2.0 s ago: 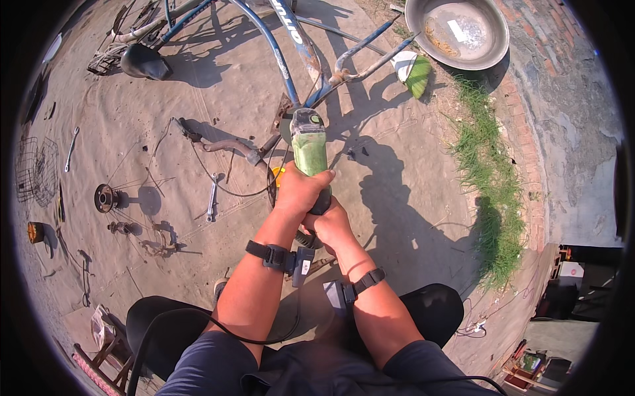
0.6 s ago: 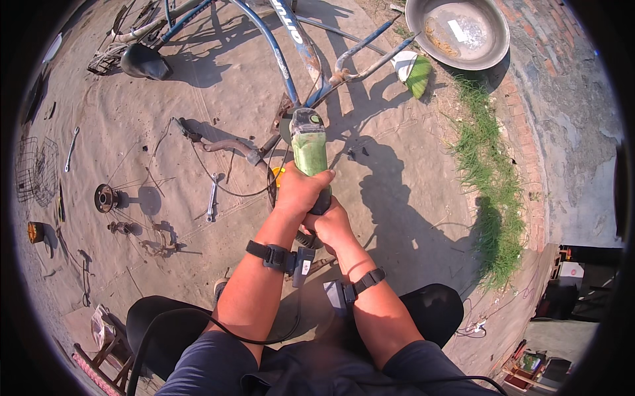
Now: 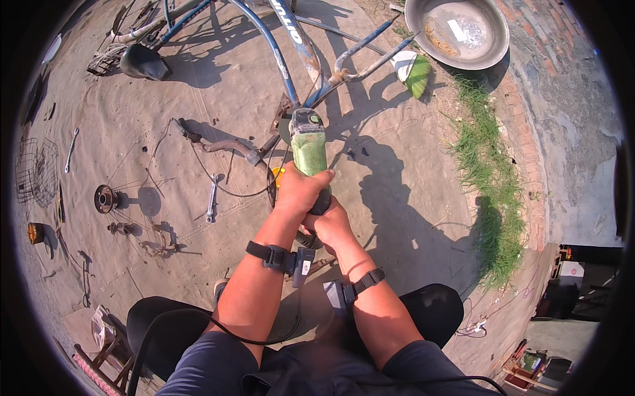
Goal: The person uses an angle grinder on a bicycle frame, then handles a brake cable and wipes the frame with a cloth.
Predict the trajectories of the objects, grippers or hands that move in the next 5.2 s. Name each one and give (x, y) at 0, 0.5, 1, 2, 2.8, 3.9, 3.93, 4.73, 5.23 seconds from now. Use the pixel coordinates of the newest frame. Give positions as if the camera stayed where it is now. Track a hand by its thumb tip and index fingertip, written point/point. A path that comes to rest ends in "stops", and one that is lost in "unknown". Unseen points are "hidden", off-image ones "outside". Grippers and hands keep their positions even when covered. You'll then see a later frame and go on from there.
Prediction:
green angle grinder: (310, 156) (309, 156) (309, 156) (310, 154) (349, 171) (363, 182) (362, 182) (379, 189) (397, 172)
left hand: (329, 172)/(313, 168) (330, 172)/(312, 168) (328, 172)/(312, 168) (328, 170)/(311, 165) (365, 188)/(355, 181) (375, 182)/(372, 184) (375, 183)/(372, 184) (390, 199)/(382, 195) (337, 188)/(334, 191)
right hand: (296, 213)/(305, 206) (296, 214)/(305, 206) (296, 214)/(304, 206) (296, 212)/(305, 203) (328, 238)/(337, 218) (365, 258)/(378, 217) (365, 258)/(379, 217) (357, 239)/(361, 226) (373, 208)/(383, 207)

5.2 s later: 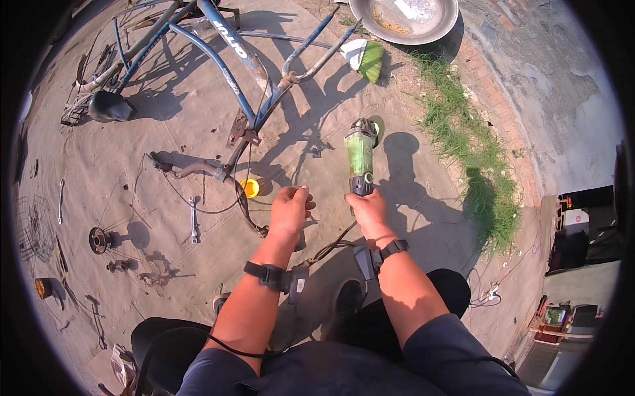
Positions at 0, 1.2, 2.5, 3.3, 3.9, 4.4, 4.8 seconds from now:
green angle grinder: (360, 158) (393, 168) (384, 170) (372, 151) stops
rusty metal bracket piece: (238, 129) (238, 129) (238, 129) (229, 126) (179, 139) stops
left hand: (305, 186)/(305, 190) (281, 191)/(281, 193) (248, 178)/(249, 181) (214, 142)/(217, 146) (200, 179)/(203, 181) (226, 181)/(221, 180) (225, 184)/(221, 179)
right hand: (348, 199)/(358, 197) (377, 193)/(401, 189) (371, 203)/(392, 200) (437, 149)/(451, 125) (354, 183)/(364, 151) (346, 189)/(354, 159) (345, 191)/(352, 158)

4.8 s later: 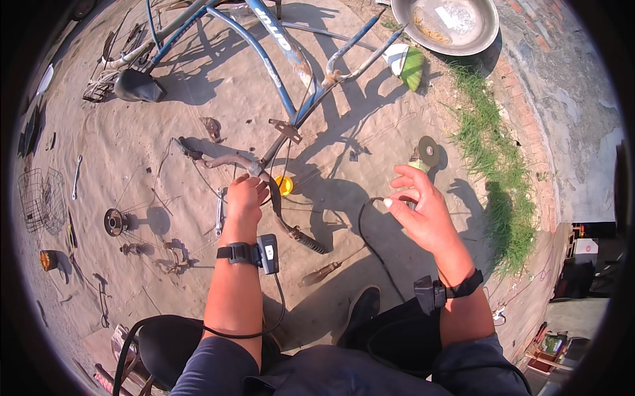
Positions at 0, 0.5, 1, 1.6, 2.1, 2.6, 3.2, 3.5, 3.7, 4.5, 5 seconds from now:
thin dark brake cable: (252, 196) (248, 196) (244, 197) (269, 187) (277, 185) (274, 186) (270, 187) (269, 187) (269, 187) (273, 189) (292, 186)
left hand: (256, 179)/(251, 172) (250, 176)/(245, 171) (237, 173)/(233, 169) (271, 187)/(264, 180) (282, 190)/(272, 184) (280, 191)/(274, 187) (273, 189)/(270, 188) (274, 189)/(271, 188) (272, 189)/(270, 188) (276, 192)/(271, 192) (294, 193)/(287, 191)
right hand: (388, 203)/(397, 170) (388, 203)/(397, 170) (382, 205)/(390, 171) (379, 207)/(385, 174) (378, 207)/(385, 175) (375, 204)/(384, 174) (379, 205)/(386, 174) (378, 206)/(385, 173) (377, 206)/(383, 173) stops

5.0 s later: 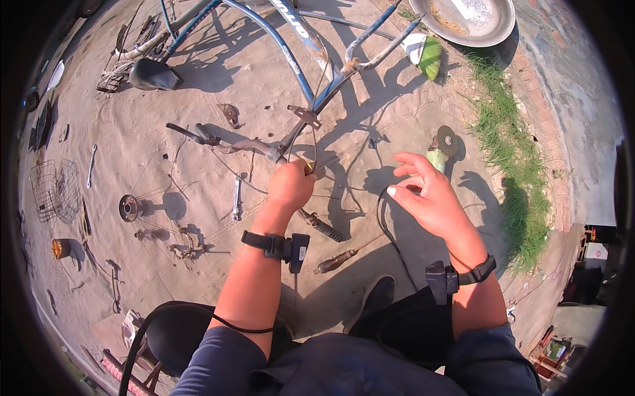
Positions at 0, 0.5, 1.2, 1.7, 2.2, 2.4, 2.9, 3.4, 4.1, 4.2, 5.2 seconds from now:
thin dark brake cable: (310, 172) (334, 177) (347, 185) (358, 200) (369, 189) (372, 188) (368, 193) (355, 204) stops
thin dark brake cable: hidden hidden hidden (295, 154) (285, 173) (283, 171) (278, 172) (263, 175) (260, 168) (260, 168) (212, 181)
left hand: (312, 179)/(305, 177) (338, 180)/(333, 173) (347, 175)/(351, 175) (314, 159)/(306, 162) (293, 179)/(279, 175) (287, 182)/(280, 178) (284, 174)/(282, 177) (267, 175)/(268, 174) (260, 161)/(261, 162) (259, 158)/(261, 162) (209, 175)/(211, 181)
right hand: (393, 192)/(398, 158) (387, 194)/(392, 161) (358, 203)/(364, 185) (352, 211)/(346, 214) (367, 197)/(359, 197) (371, 196)/(361, 195) (370, 204)/(363, 201) (360, 216)/(354, 211) (356, 222)/(352, 217) (356, 222)/(352, 217) (363, 218)/(357, 214)

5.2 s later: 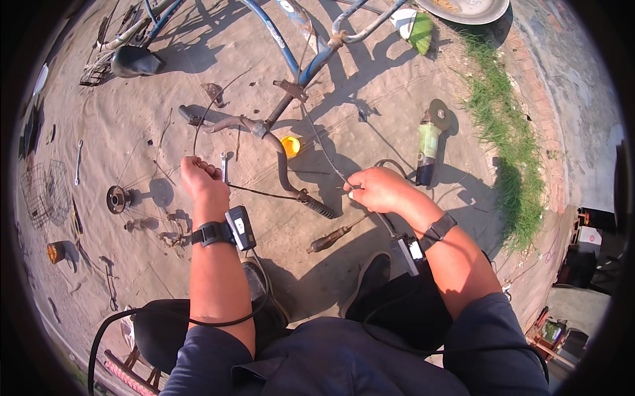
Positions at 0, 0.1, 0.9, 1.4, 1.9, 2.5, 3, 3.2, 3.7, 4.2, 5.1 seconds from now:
thin dark brake cable: (344, 180) (345, 180) (329, 189) (337, 180) (342, 174) (284, 139) stops
thin dark brake cable: (196, 161) (187, 168) (210, 125) (231, 127) (229, 119) stops
left hand: (194, 156)/(196, 162) (191, 157)/(194, 162) (211, 118)/(227, 126) (234, 126)/(218, 123) (192, 73)/(174, 65) (314, 203)/(304, 182) (311, 196)/(303, 176) (311, 194)/(302, 175) (316, 199)/(307, 179) (319, 202)/(310, 181) (323, 203)/(314, 180)
right hand: (356, 193)/(349, 189) (358, 192)/(351, 188) (336, 206)/(333, 204) (337, 198)/(336, 199) (360, 188)/(355, 179) (373, 179)/(368, 166) (372, 176)/(369, 161) stops

